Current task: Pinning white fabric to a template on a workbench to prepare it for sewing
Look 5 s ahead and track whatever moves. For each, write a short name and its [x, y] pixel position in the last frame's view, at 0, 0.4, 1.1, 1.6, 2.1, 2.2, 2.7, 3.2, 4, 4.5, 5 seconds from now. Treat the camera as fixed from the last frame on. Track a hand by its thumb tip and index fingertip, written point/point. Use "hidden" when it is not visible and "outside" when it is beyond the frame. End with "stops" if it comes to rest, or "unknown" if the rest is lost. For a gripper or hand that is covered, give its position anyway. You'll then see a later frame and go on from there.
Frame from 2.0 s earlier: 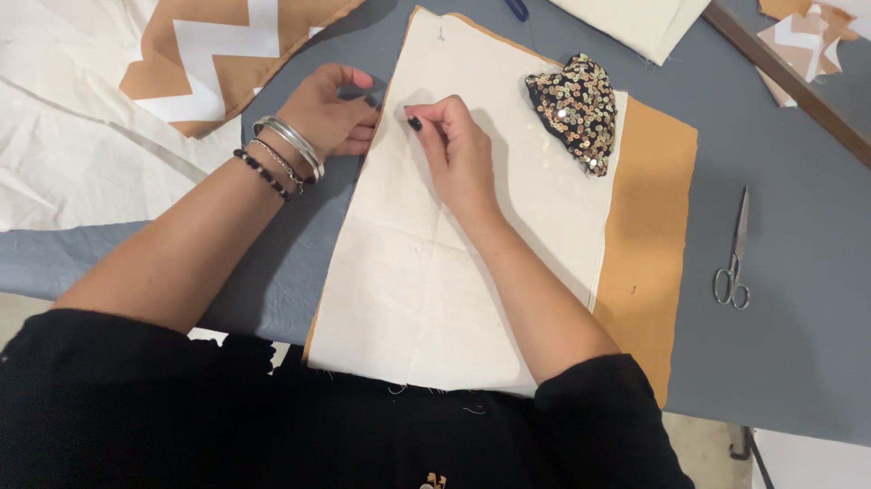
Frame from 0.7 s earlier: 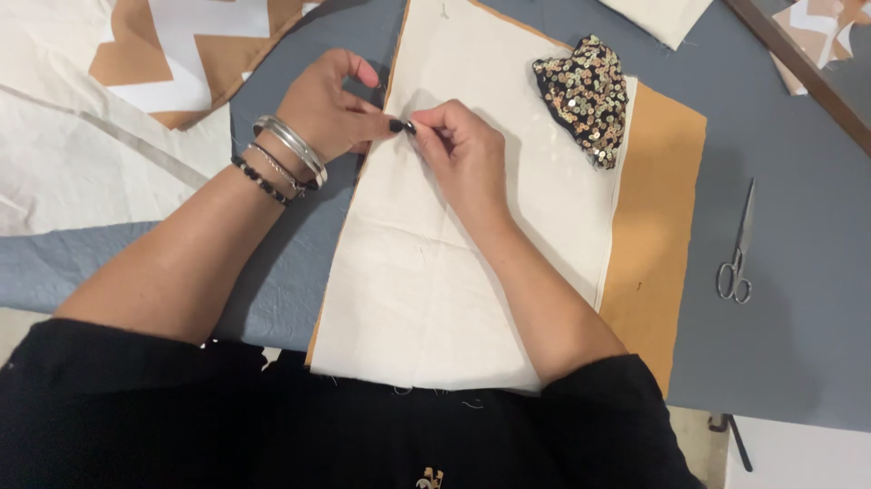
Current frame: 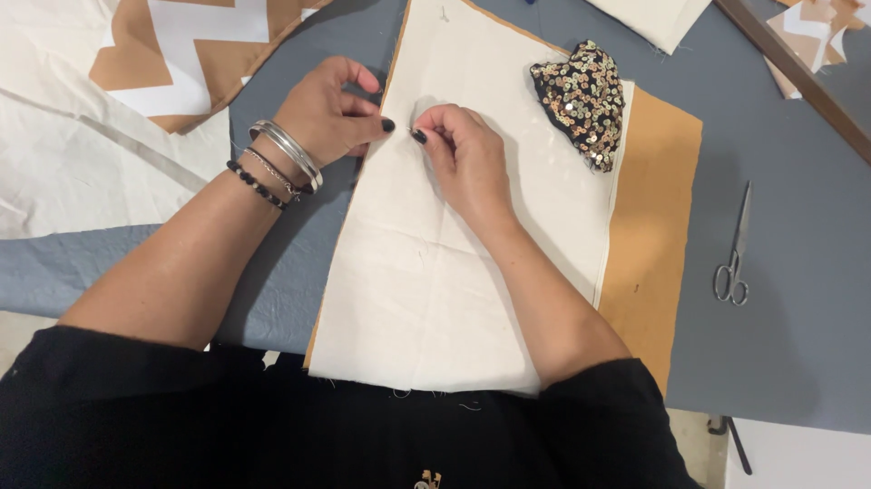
large white fabric panel: [459, 217] [460, 219] [480, 219] [474, 220] [466, 242] [464, 240] [460, 242] [461, 228] [476, 222] stops
orange fabric template: [649, 224] [652, 227] [647, 268] [645, 275] [615, 324] [606, 318] [660, 194] [610, 284] [628, 259] stops
left hand: [385, 125]/[375, 93] [389, 122]/[377, 89] [345, 264]/[330, 218] [358, 323]/[338, 273] [342, 355]/[334, 326] [343, 353]/[339, 329] [345, 355]/[348, 337] [354, 354]/[354, 344] [355, 359]/[353, 350] [351, 356]/[347, 349] [350, 358]/[344, 342]
right hand: [432, 136]/[422, 134] [420, 127]/[416, 123] [395, 225]/[389, 177] [411, 455]/[372, 396] [635, 93]/[616, 76] [609, 84]/[601, 72] [613, 64]/[604, 64] [645, 89]/[618, 114] [382, 355]/[388, 346] [380, 347]/[379, 343] [383, 345]/[378, 341]

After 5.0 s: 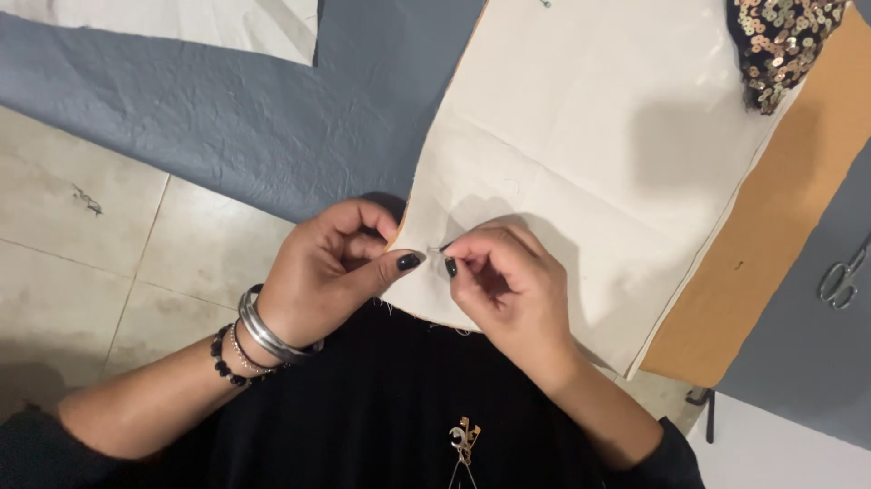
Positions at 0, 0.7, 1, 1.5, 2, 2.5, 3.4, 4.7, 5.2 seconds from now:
large white fabric panel: [588, 136] [588, 136] [583, 142] [584, 164] [590, 156] [652, 102] [658, 120] [698, 116] [705, 99]
orange fabric template: [762, 224] [767, 224] [777, 230] [769, 247] [828, 259] [612, 305] [559, 283] [539, 271] [541, 261]
left hand: [409, 264]/[404, 244] [409, 259]/[415, 245] [388, 256]/[390, 214] [386, 280]/[382, 252] [395, 252]/[393, 196] outside outside [555, 5]/outside outside
right hand: [455, 259]/[450, 253] [444, 261]/[452, 229] [473, 318]/[461, 268] outside [843, 20]/[853, 27] [838, 270]/[864, 240] [826, 279]/[832, 262] outside outside

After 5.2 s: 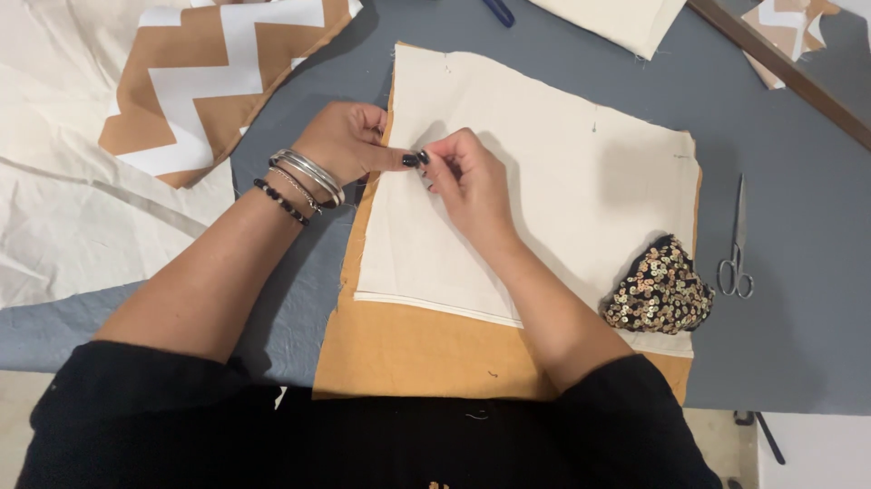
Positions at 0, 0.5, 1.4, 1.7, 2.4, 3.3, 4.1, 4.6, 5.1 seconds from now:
left hand: [412, 166]/[402, 145] [411, 161]/[404, 153] [417, 196]/[396, 145] [369, 272]/[354, 198] [364, 316]/[368, 301] [351, 324]/[367, 302] [335, 312]/[349, 291] [334, 311]/[350, 291] [329, 343]/[358, 306]
right hand: [429, 155]/[434, 157] [433, 165]/[431, 156] [424, 166]/[439, 139] [416, 202]/[431, 153] [392, 319]/[379, 308] [474, 360]/[463, 327] [714, 306]/[702, 287] [701, 306]/[693, 295] [684, 317]/[689, 295]

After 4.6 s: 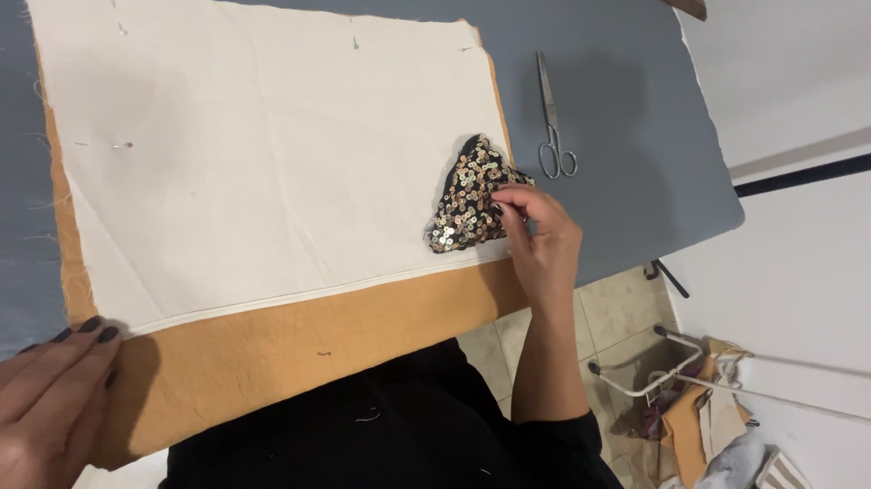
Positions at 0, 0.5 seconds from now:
left hand: [98, 367]/[113, 336] [93, 410]/[112, 354]
right hand: [507, 205]/[496, 197] [494, 222]/[494, 198]

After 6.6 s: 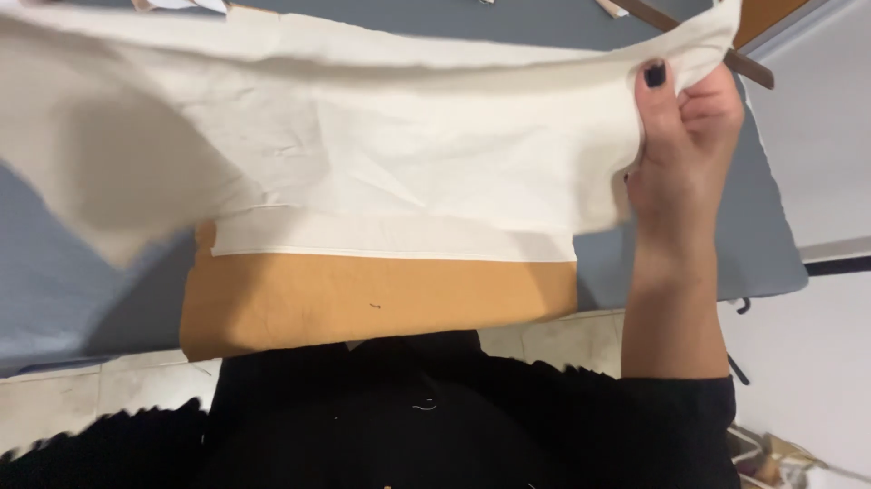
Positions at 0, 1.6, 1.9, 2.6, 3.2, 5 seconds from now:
creased white fabric strip: [354, 143] [373, 208] [379, 263] [390, 271] [394, 276] [346, 306]
right hand: [656, 63]/[641, 66] [640, 257]/[630, 223] [571, 292]/[573, 281] [597, 308]/[573, 304] [474, 204]/[473, 193] [689, 305]/[674, 287]

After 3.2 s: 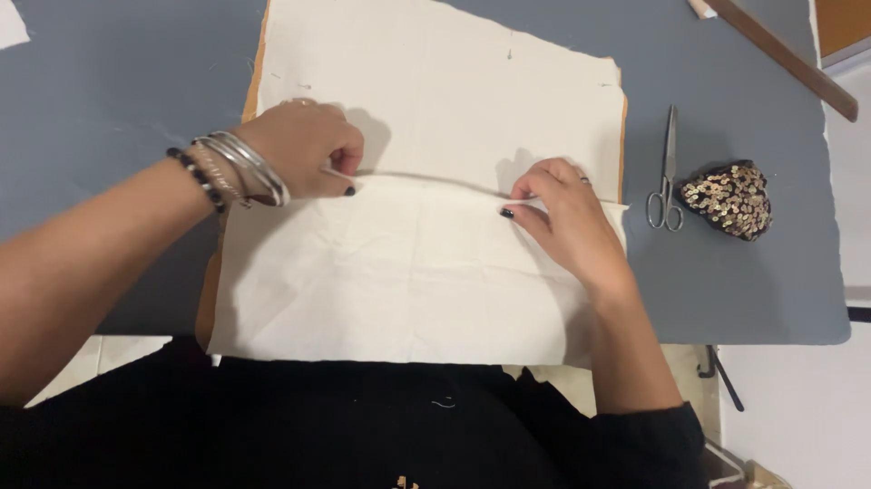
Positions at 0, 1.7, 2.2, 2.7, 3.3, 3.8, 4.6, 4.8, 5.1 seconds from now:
large white fabric panel: [442, 109] [442, 109] [442, 109] [441, 123] [468, 23] [459, 51] stops
orange fabric template: [210, 292] [210, 292] [210, 292] [214, 305] [425, 259] [500, 260] stops
creased white fabric strip: [415, 272] [367, 310] [412, 264] [441, 182] [441, 182] [441, 182] [442, 165] [438, 165] [426, 156]
right hand: [514, 210]/[514, 198] [752, 375]/[738, 351] [610, 232]/[610, 221] [615, 143]/[605, 150] [647, 37]/[684, 1] [562, 270]/[559, 220] [612, 252]/[600, 222] [644, 235]/[627, 212] [670, 212]/[656, 202]

